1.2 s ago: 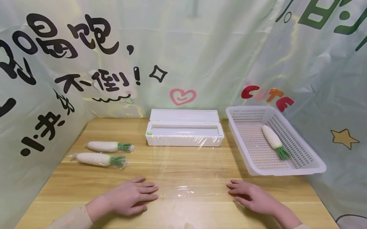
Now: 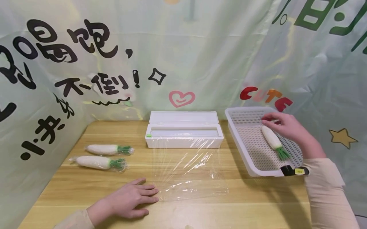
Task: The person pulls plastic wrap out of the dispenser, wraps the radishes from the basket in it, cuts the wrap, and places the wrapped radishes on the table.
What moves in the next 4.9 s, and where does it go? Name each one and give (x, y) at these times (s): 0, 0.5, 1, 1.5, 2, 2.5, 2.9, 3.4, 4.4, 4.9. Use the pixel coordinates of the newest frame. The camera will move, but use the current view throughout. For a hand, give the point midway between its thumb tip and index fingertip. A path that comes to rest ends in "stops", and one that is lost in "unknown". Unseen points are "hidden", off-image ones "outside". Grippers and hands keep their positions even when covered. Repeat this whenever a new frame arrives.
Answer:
white radish with green stem: (274, 141) (274, 141) (274, 141) (270, 137) (268, 136) (262, 124) (256, 114) (247, 116) (193, 156) (185, 172)
right hand: (266, 122) (272, 110) (276, 120) (270, 133) (267, 136) (262, 123) (257, 111) (243, 112) (189, 157) (179, 173)

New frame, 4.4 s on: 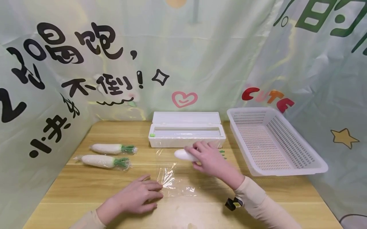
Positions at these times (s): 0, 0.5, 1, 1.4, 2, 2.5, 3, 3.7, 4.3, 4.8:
white radish with green stem: (196, 155) (188, 170) (188, 174) (188, 174) (190, 173) stops
right hand: (192, 156) (182, 172) (182, 176) (186, 175) (220, 179) (231, 193) (228, 181) (227, 168) stops

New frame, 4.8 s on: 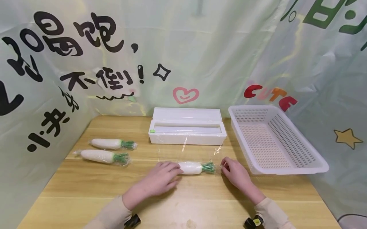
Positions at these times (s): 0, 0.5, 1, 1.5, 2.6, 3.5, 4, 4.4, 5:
white radish with green stem: (189, 168) (189, 164) (189, 162) (189, 157) (188, 147) stops
clear plastic wrap sheet: (189, 163) (189, 160) (189, 158) (189, 153) (188, 145) stops
left hand: (183, 177) (184, 173) (184, 167) (188, 164) (190, 154) (158, 125) (155, 127) stops
right hand: (226, 167) (212, 164) (199, 168) (198, 160) (195, 154) (180, 132) (162, 128) (155, 131) (157, 133)

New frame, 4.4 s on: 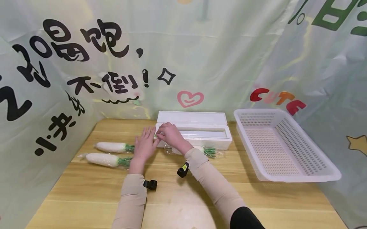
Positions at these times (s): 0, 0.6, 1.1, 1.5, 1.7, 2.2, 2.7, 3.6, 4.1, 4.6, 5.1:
green slide cutter: (157, 135) (158, 135) (159, 135) (164, 135) (170, 135) (191, 136) (213, 136) (225, 137) hidden hidden hidden
right hand: (159, 135) (161, 136) (163, 136) (168, 135) (174, 135) (196, 137) (217, 138) (227, 137) (231, 137) (221, 138) (222, 141)

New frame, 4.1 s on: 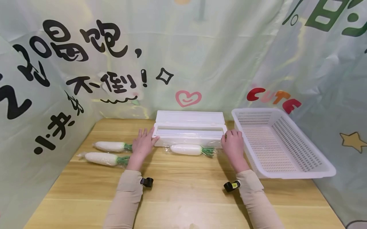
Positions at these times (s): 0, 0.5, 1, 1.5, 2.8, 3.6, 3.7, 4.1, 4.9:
left hand: (159, 131) (165, 134) (169, 137) (169, 138) (169, 151) (168, 149) (168, 149) (170, 151) (169, 153)
right hand: (229, 135) (219, 136) (220, 139) (220, 139) (210, 143) (220, 148) (222, 149) (222, 155) (219, 156)

